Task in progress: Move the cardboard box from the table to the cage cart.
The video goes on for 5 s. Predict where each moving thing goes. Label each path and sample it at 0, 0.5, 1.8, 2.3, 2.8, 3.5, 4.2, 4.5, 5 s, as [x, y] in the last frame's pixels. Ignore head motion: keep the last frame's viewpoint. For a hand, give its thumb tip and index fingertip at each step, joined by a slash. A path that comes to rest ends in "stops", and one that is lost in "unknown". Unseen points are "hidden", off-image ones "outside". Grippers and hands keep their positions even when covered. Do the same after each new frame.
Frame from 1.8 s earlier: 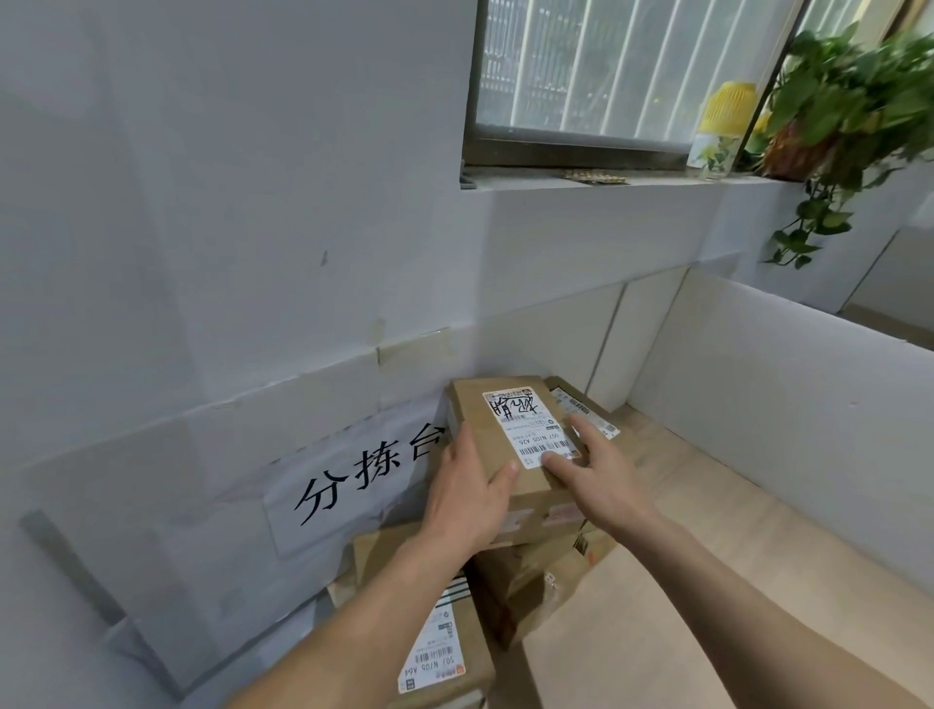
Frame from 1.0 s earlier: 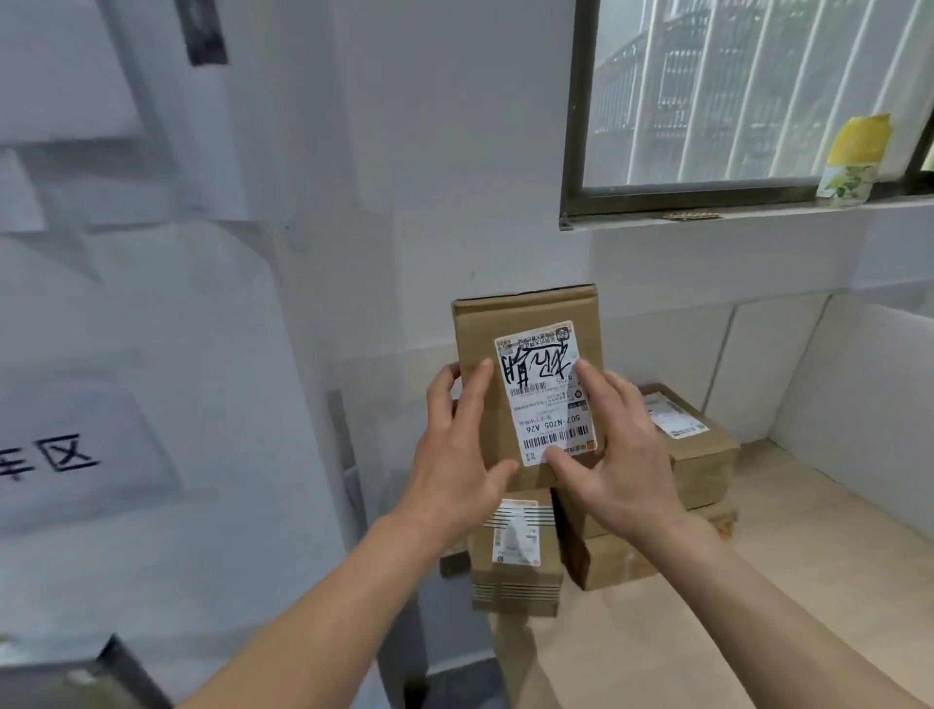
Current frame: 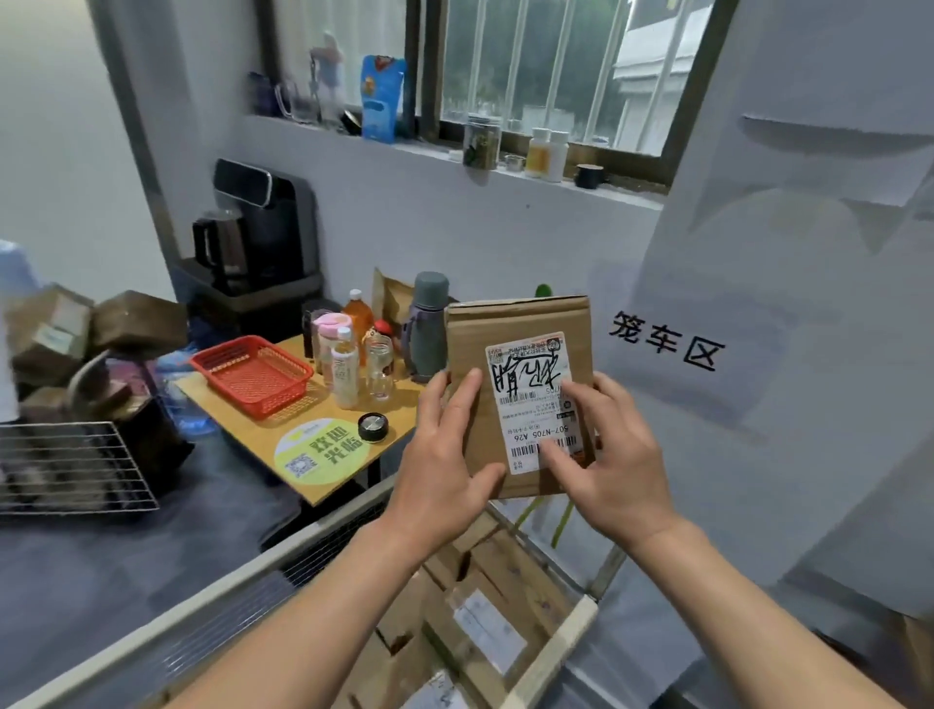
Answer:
cardboard box with handwriting on its label: [521, 395] [357, 493] [398, 539] stops
left hand: [503, 464]/[481, 368] [356, 554]/[317, 469] [402, 573]/[378, 534] [406, 567]/[385, 538] [388, 561]/[365, 529] [530, 461]/[502, 394] outside outside outside
right hand: [544, 444]/[567, 387] [382, 523]/[391, 473] [414, 551]/[407, 523] [415, 548]/[415, 516] [423, 537]/[422, 521] [555, 458]/[590, 406] outside outside outside

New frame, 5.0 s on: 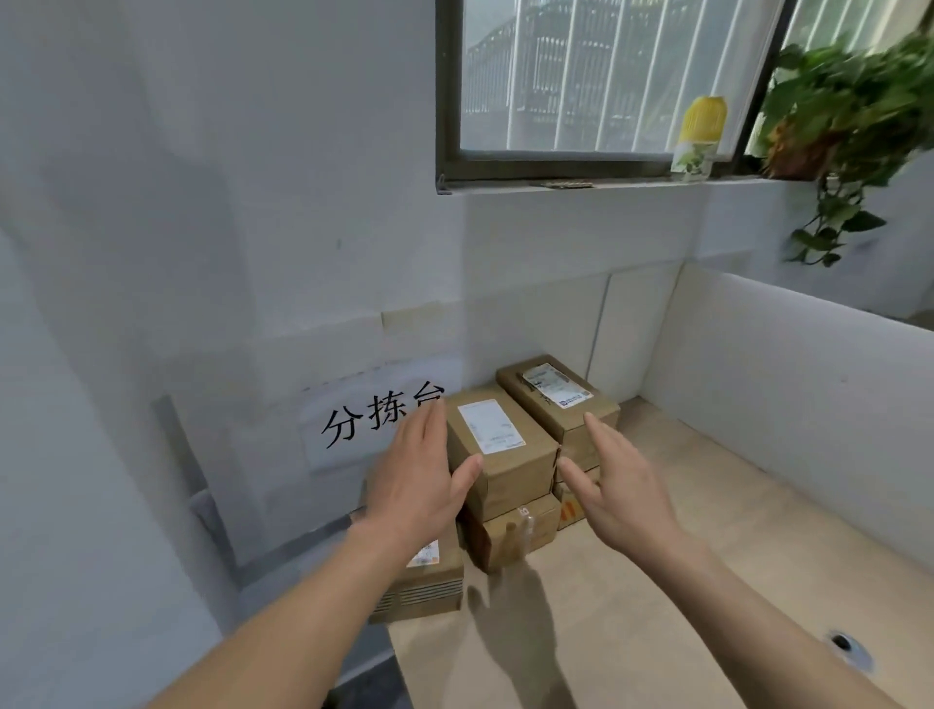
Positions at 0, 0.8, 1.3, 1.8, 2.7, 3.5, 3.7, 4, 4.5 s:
cardboard box with pale white label: [499, 443] [480, 438] [479, 420] [439, 456] hidden hidden hidden hidden outside
left hand: [478, 446]/[438, 392] [473, 444]/[456, 426] [466, 456]/[448, 397] [429, 553]/[370, 433] unknown
right hand: [563, 454]/[589, 407] [517, 440]/[536, 432] [502, 447]/[529, 426] [475, 523]/[513, 410] unknown

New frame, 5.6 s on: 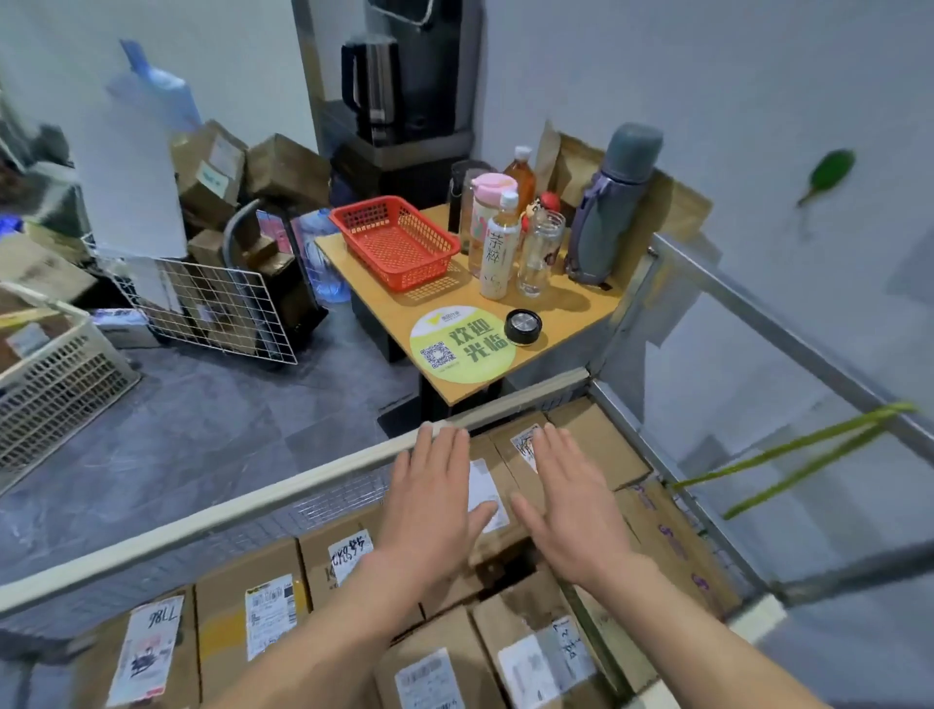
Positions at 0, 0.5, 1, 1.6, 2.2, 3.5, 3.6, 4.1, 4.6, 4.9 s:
left hand: [496, 489]/[459, 419] [737, 457]/[673, 320] unknown
right hand: [509, 485]/[538, 420] [796, 478]/[842, 377] unknown

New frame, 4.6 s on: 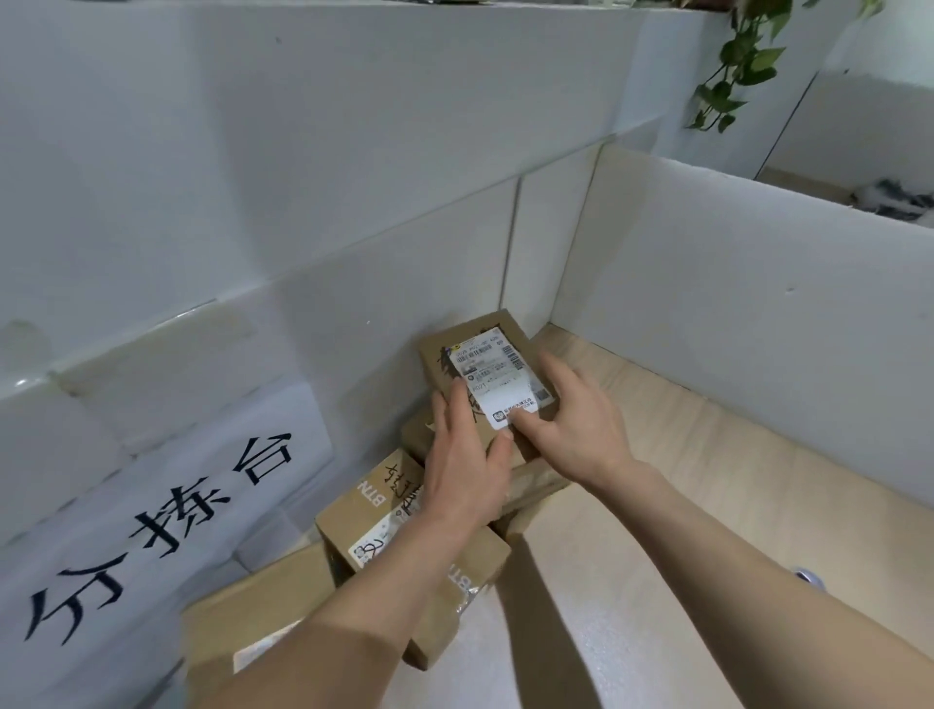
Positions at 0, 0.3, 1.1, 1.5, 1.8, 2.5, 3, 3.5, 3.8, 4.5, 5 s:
cardboard box with scribbles around its label: [493, 387] [638, 437] outside outside outside hidden hidden hidden hidden hidden hidden
left hand: [507, 429]/[467, 373] [624, 513]/[585, 408] outside outside outside unknown
right hand: [514, 410]/[529, 353] [660, 465]/[703, 370] outside outside outside unknown

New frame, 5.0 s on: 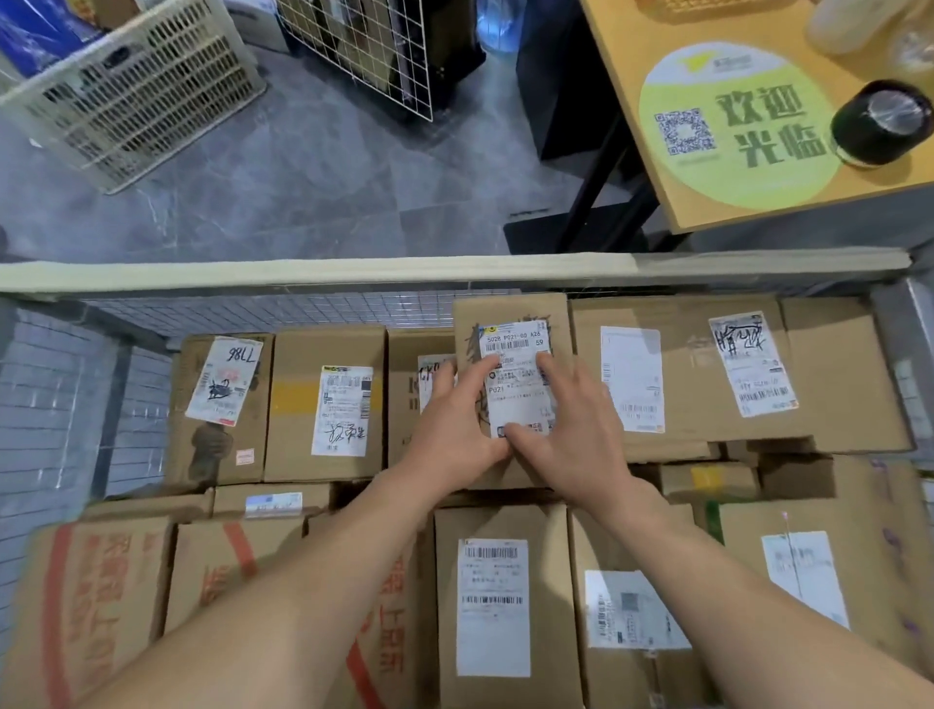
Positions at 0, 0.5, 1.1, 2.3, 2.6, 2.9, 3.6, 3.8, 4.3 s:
cardboard box with scribbles around its label: [514, 387] [529, 383] [540, 401] stops
left hand: [514, 439]/[497, 352] [530, 432]/[512, 348] [597, 423]/[563, 256] unknown
right hand: [509, 421]/[540, 355] [532, 417]/[559, 359] [616, 419]/[723, 311] unknown

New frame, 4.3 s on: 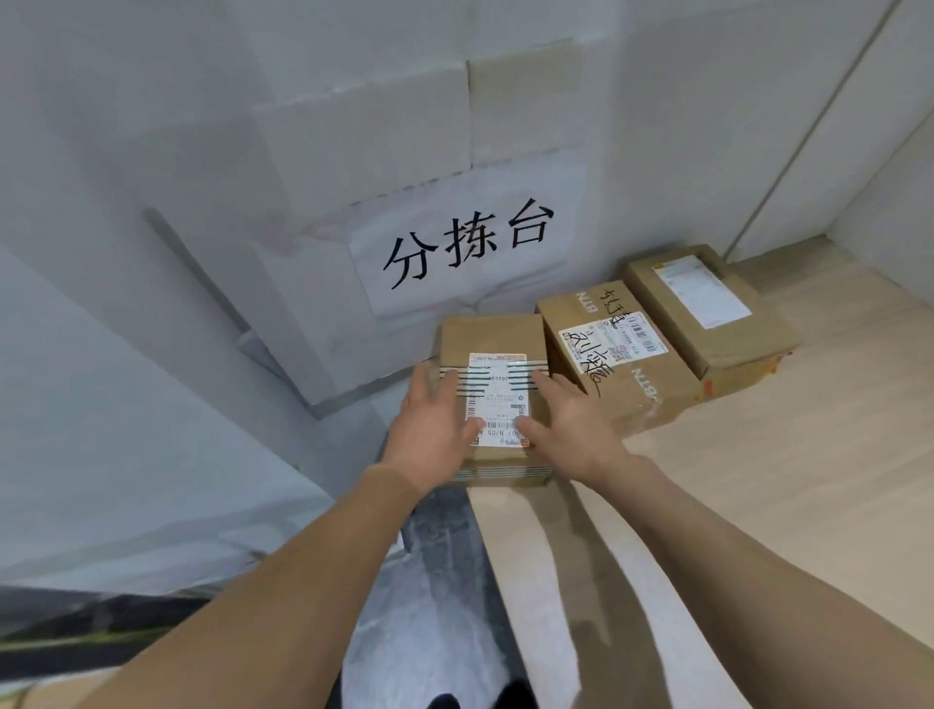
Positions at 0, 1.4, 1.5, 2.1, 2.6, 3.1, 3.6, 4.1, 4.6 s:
cardboard box with green striped tape: [496, 395] [857, 53] outside hidden hidden hidden hidden hidden hidden
left hand: [477, 418]/[455, 366] [731, 354]/outside unknown
right hand: [518, 419]/[524, 372] [812, 288]/outside unknown

